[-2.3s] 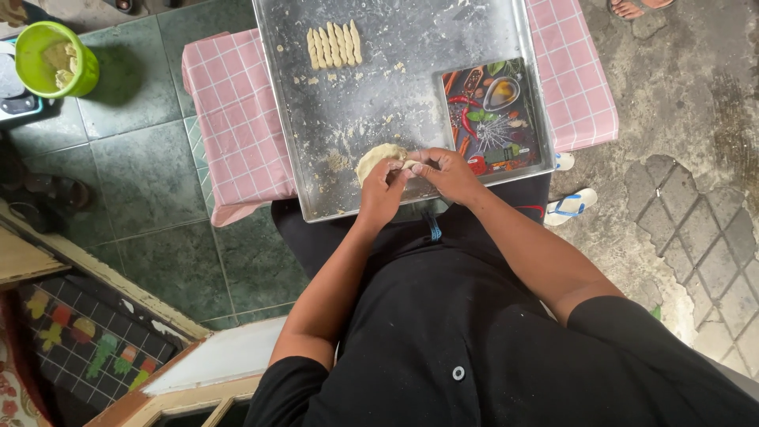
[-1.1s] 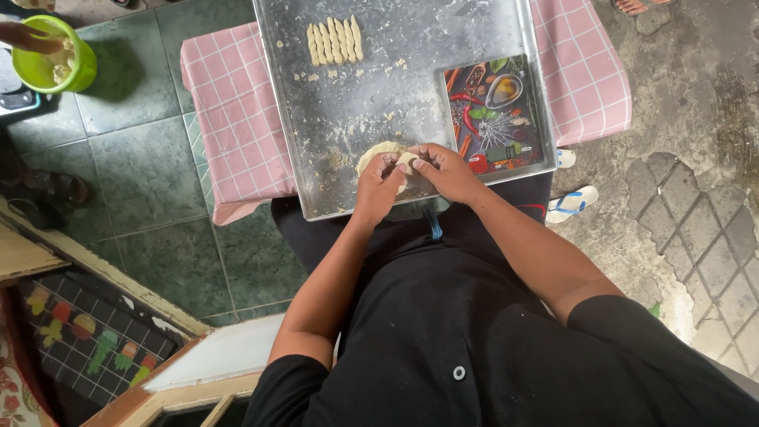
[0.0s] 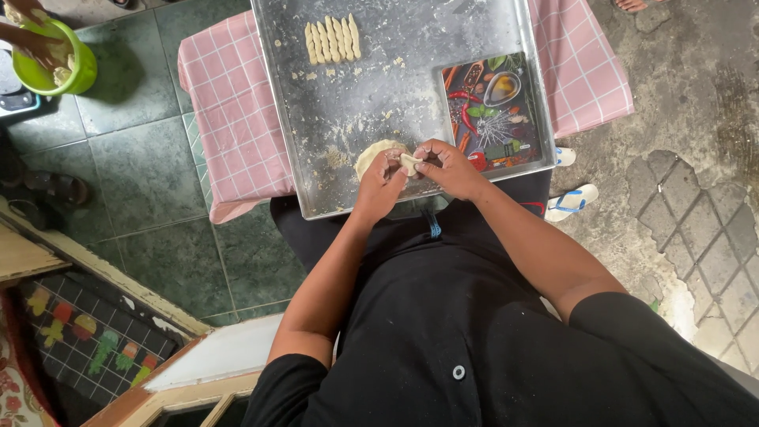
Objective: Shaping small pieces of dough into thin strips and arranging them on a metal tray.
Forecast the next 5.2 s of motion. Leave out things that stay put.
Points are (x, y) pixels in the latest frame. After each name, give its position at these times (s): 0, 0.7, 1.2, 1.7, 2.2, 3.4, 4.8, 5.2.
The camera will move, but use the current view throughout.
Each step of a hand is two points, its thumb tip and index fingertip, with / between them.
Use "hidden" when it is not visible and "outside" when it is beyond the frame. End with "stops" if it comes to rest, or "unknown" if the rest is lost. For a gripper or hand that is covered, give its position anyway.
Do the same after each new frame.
left hand: (403, 168)/(403, 151) (404, 164)/(404, 156) (407, 167)/(403, 157) (401, 164)/(398, 156) (406, 166)/(400, 154) (401, 163)/(405, 172) (403, 163)/(402, 179) (409, 165)/(402, 179)

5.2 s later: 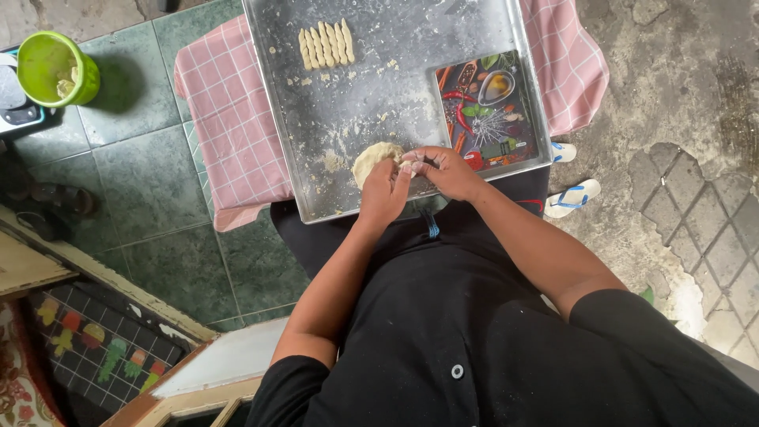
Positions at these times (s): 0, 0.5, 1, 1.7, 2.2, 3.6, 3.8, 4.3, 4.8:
left hand: (405, 166)/(399, 180) (400, 163)/(402, 173) (399, 166)/(400, 172) (397, 162)/(400, 173) (398, 162)/(399, 172) (409, 169)/(400, 163) stops

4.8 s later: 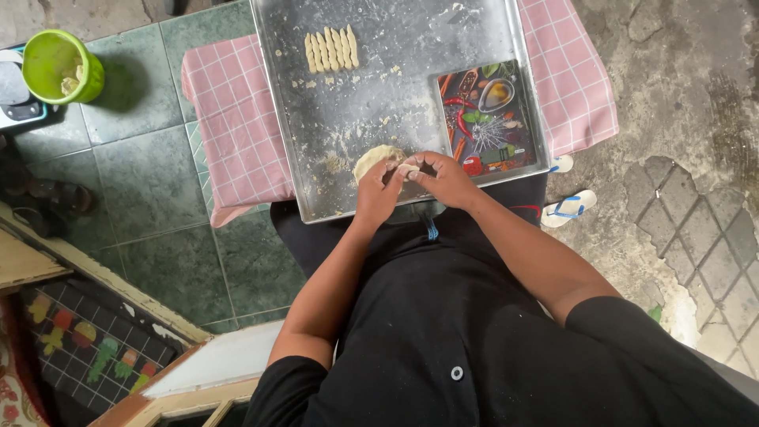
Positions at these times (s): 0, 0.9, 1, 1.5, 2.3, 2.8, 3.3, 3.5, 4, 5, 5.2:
right hand: (407, 174)/(406, 160) (412, 170)/(415, 154) (413, 175)/(418, 155) (412, 170)/(413, 168) (412, 159)/(409, 158) (416, 157)/(406, 154) (416, 161)/(409, 160) (414, 167)/(414, 166) (413, 167)/(415, 168) (417, 157)/(409, 164) (411, 167)/(411, 163)

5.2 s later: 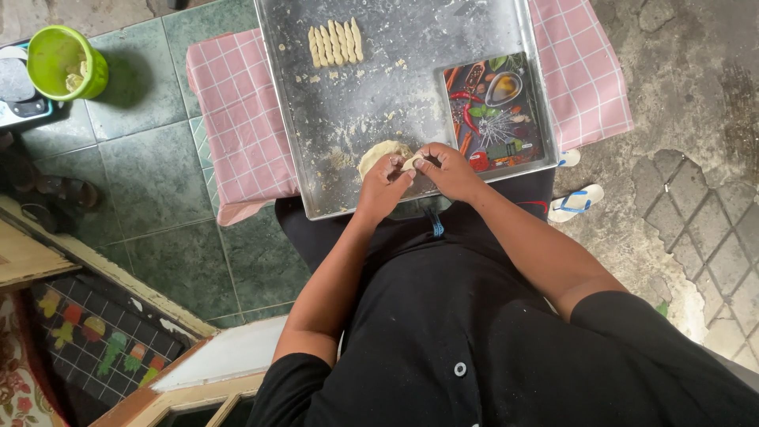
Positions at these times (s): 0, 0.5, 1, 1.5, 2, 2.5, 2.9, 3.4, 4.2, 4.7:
right hand: (416, 161)/(416, 157) (418, 160)/(419, 157) (416, 163)/(418, 157) (421, 160)/(418, 160) (419, 167)/(421, 135) (421, 161)/(419, 158) (419, 161)/(422, 159) (417, 166)/(419, 165) (423, 162)/(421, 131) (418, 169)/(417, 143)

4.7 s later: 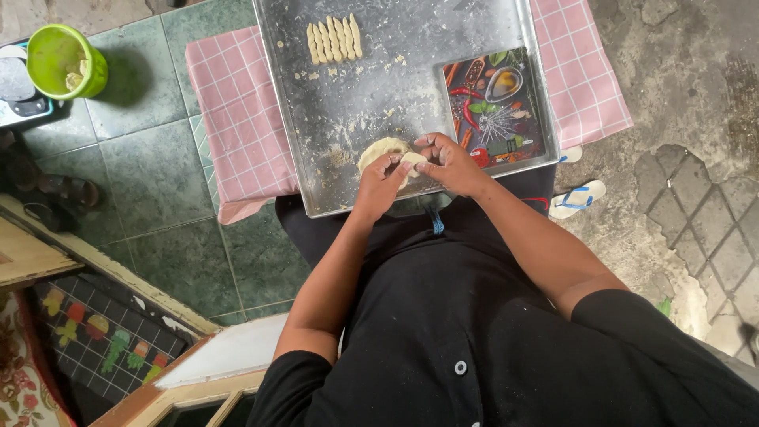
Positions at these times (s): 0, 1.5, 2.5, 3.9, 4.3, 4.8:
left hand: (409, 161)/(405, 163) (402, 160)/(400, 152) (409, 165)/(403, 147) (404, 161)/(408, 157) stops

